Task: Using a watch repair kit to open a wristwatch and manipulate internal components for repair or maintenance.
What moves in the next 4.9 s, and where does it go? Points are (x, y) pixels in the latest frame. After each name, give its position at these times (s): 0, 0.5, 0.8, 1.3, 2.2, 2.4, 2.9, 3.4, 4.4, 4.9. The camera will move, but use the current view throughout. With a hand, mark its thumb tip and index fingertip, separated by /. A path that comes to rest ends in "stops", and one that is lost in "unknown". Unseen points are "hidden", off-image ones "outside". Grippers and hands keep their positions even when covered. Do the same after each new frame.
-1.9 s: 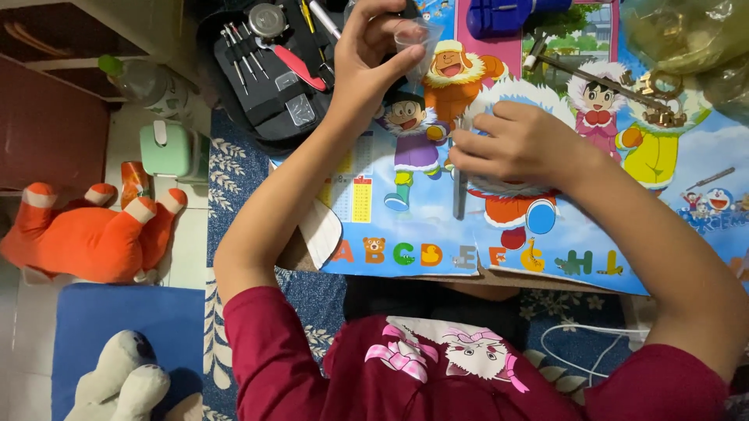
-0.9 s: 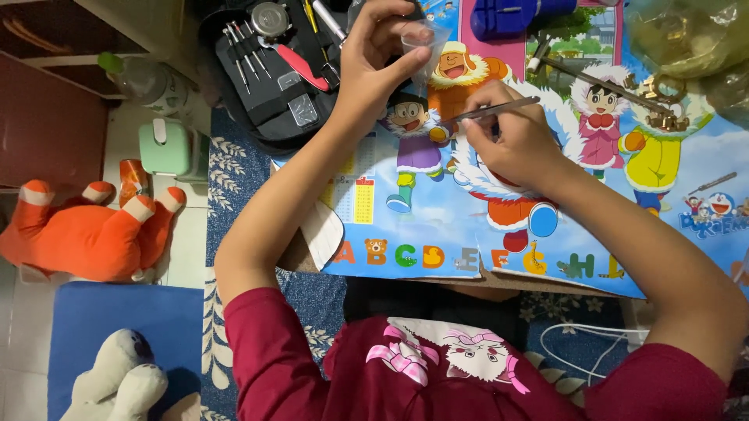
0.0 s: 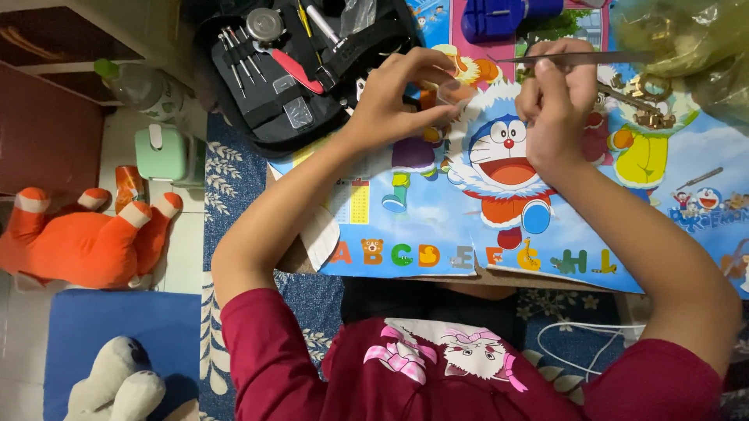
metal tweezers: (576, 58) (550, 70) (555, 53) (501, 92) (500, 93) (500, 93) (501, 94) (501, 98) (502, 105) (504, 110)
small clear plastic bag of metal pins: (451, 96) (455, 97) (456, 97) (455, 102) (467, 108) (467, 109) (462, 110) (462, 115) (449, 124) (446, 126)
left hand: (459, 113)/(451, 74) (459, 113)/(450, 74) (457, 109)/(452, 72) (451, 111)/(457, 74) (449, 100)/(440, 100) (451, 99)/(441, 97) (443, 95)/(440, 95) (446, 115)/(436, 106) (455, 114)/(445, 108) (451, 115)/(442, 112)
right hand: (543, 64)/(548, 59) (516, 84)/(523, 77) (543, 74)/(542, 85) (494, 107)/(525, 110) (485, 101)/(489, 88) (489, 104)/(492, 97) (486, 104)/(491, 103) (483, 106)/(488, 106) (472, 115)/(475, 114) (469, 121)/(473, 119)

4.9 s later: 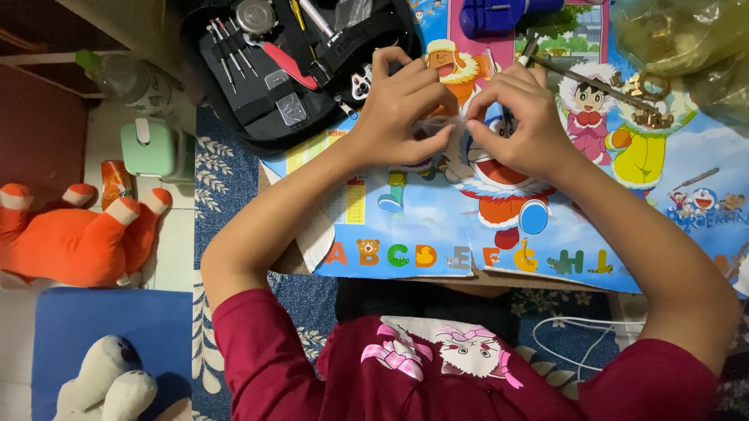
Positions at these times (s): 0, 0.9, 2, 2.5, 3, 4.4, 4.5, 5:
left hand: (453, 116)/(443, 112) (453, 119)/(445, 115) (454, 119)/(442, 116) (446, 117)/(441, 115) (447, 115)/(441, 114) (440, 115)/(431, 108) stops

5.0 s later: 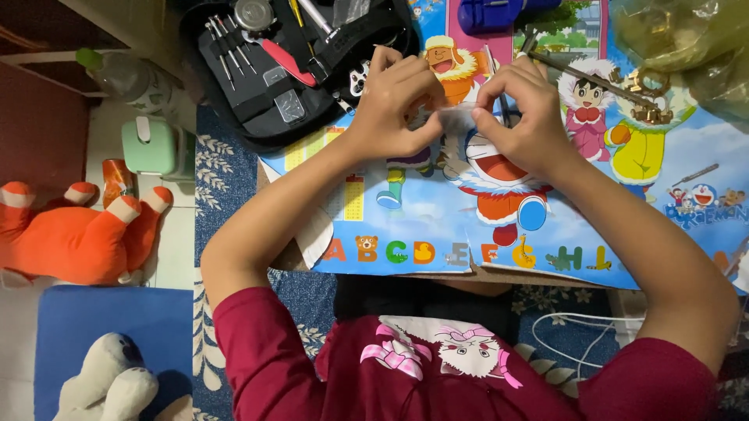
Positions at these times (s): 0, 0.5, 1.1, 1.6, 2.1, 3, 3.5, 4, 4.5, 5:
small clear plastic bag of metal pins: (456, 118) (459, 116) (459, 120) (458, 125) (458, 125) (464, 109) (455, 108) (459, 101) (480, 93) (480, 85)
left hand: (434, 110)/(431, 106) (434, 114)/(431, 111) (437, 113)/(434, 113) (443, 118)/(438, 116) (448, 113)/(441, 112) (449, 98)/(446, 101) (437, 92)/(429, 104) (439, 80)/(431, 101) (470, 125)/(439, 117) (465, 99)/(447, 126)
right hand: (475, 109)/(484, 112) (482, 106)/(493, 108) (480, 108)/(490, 112) (475, 114)/(485, 118) (474, 115)/(483, 119) (479, 98)/(483, 102) (474, 99)/(479, 99) (483, 93)/(479, 93) (508, 77)/(508, 77) (505, 72)/(505, 72)

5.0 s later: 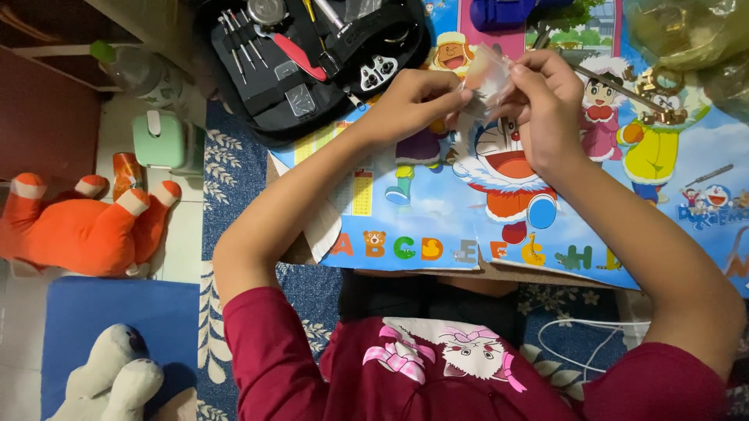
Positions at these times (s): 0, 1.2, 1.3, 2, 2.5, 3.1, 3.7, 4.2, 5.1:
left hand: (473, 96)/(454, 123) (469, 111)/(463, 108) (469, 110)/(463, 108) (471, 94)/(463, 117) (472, 98)/(456, 125) (476, 104)/(459, 120) (469, 115)/(455, 119) (466, 99)/(461, 92) (472, 110)/(442, 97)
right hand: (514, 69)/(513, 69) (516, 72)/(517, 72) (516, 72)/(517, 71) (516, 71)/(515, 67) (516, 70)/(516, 67) (504, 78)/(506, 74) (512, 79)/(513, 75) (520, 80)/(519, 77) (492, 95)/(505, 72)

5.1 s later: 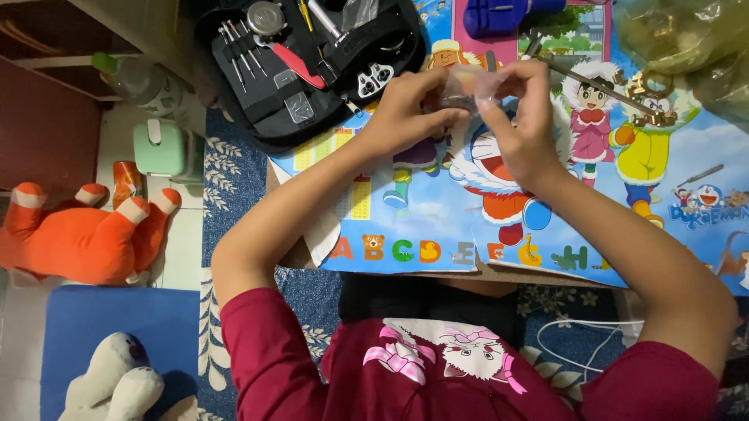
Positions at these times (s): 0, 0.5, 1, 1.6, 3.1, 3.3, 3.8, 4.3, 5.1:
metal tweezers: (495, 101) (489, 109) (488, 111) (488, 113) (497, 123) (491, 126) (483, 128) (476, 123) (478, 123)
small clear plastic bag of metal pins: (470, 89) (463, 91) (477, 92) (465, 92) (389, 30) (380, 32) (374, 27) (387, 40) (399, 31)
left hand: (469, 115)/(439, 103) (457, 110)/(432, 113) (466, 121)/(444, 117) (456, 112)/(439, 110) (369, 44)/(372, 37) (383, 29)/(366, 22) (373, 18)/(371, 14) (381, 22)/(380, 27) (381, 26)/(382, 22)
right hand: (488, 100)/(501, 78) (470, 110)/(463, 92) (466, 107)/(479, 105) (460, 113)/(472, 82) (495, 107)/(491, 106) (498, 114)/(489, 109) (483, 131)/(491, 125) (479, 125)/(482, 114) (480, 125)/(483, 115)

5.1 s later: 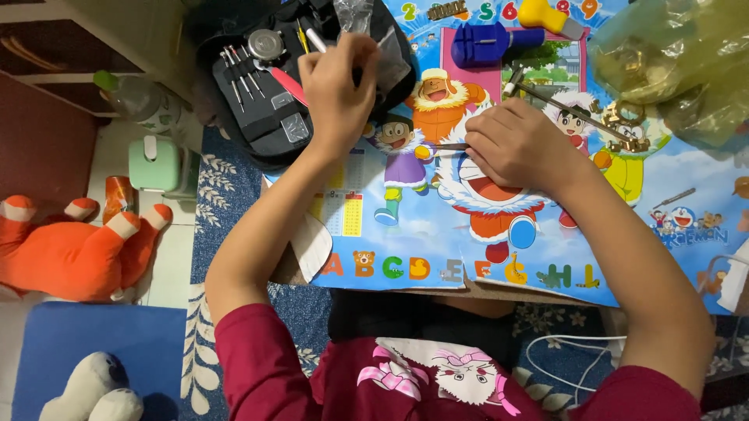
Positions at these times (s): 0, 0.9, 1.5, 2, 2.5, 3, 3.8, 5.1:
metal tweezers: (463, 146) (465, 143) (475, 129) (558, 66) (545, 67) (540, 75) hidden hidden
left hand: (372, 56)/(373, 53) (367, 67)/(378, 66) (392, 82)/(388, 86) (412, 85)/(410, 86) (434, 109)/(423, 108) (412, 122)/(412, 114) (421, 111)/(417, 115) (424, 101)/(432, 78)
right hand: (466, 148)/(468, 138) (466, 144)/(470, 134) (474, 138)/(477, 129) (549, 64)/(568, 49) (535, 68)/(545, 65) (531, 83)/(555, 51) outside (535, 75)/(529, 63)

